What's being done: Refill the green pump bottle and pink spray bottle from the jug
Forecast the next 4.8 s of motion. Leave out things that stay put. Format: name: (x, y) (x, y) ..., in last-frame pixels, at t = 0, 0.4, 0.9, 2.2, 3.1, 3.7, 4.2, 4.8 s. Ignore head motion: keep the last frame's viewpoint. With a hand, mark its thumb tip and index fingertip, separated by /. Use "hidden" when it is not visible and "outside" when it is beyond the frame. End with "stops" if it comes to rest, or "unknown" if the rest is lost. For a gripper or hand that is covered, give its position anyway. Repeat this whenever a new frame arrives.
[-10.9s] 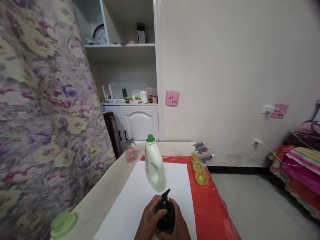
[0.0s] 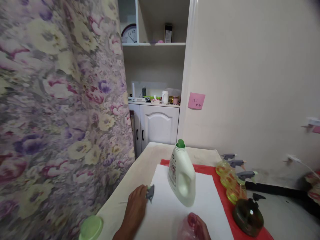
pink spray bottle: hidden (172, 223) (170, 221) (170, 227) (168, 236) stops
pale green detergent jug: (182, 173) (182, 173) (182, 173) (205, 190) outside (228, 239) (230, 237) (227, 237)
left hand: (146, 201)/(150, 190) (171, 222)/(173, 203) (176, 221)/(179, 208) (176, 217)/(180, 211) (177, 220)/(182, 213) (178, 221)/(182, 217) stops

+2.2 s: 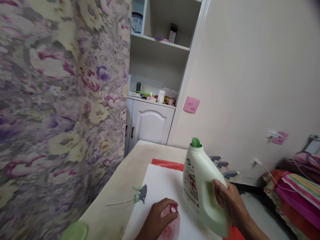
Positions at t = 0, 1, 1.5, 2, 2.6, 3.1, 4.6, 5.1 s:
pink spray bottle: (170, 225) (169, 234) (170, 235) (170, 234) (170, 234) (170, 233) stops
pale green detergent jug: (205, 188) (224, 232) (223, 231) (226, 228) (225, 227) (226, 227) hidden (228, 226)
right hand: (216, 183)/(225, 204) outside outside outside/(241, 239) outside/(238, 237) outside/(239, 234) unknown

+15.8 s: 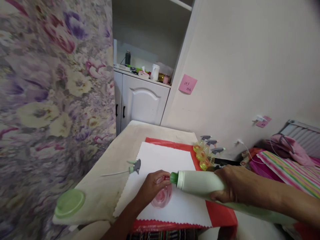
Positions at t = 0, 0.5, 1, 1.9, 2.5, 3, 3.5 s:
pink spray bottle: (162, 193) (162, 192) (163, 193) (163, 192) (162, 192) (162, 188) (162, 184)
pale green detergent jug: (211, 186) (212, 186) (213, 191) (214, 200) (192, 161) (164, 147) (165, 147)

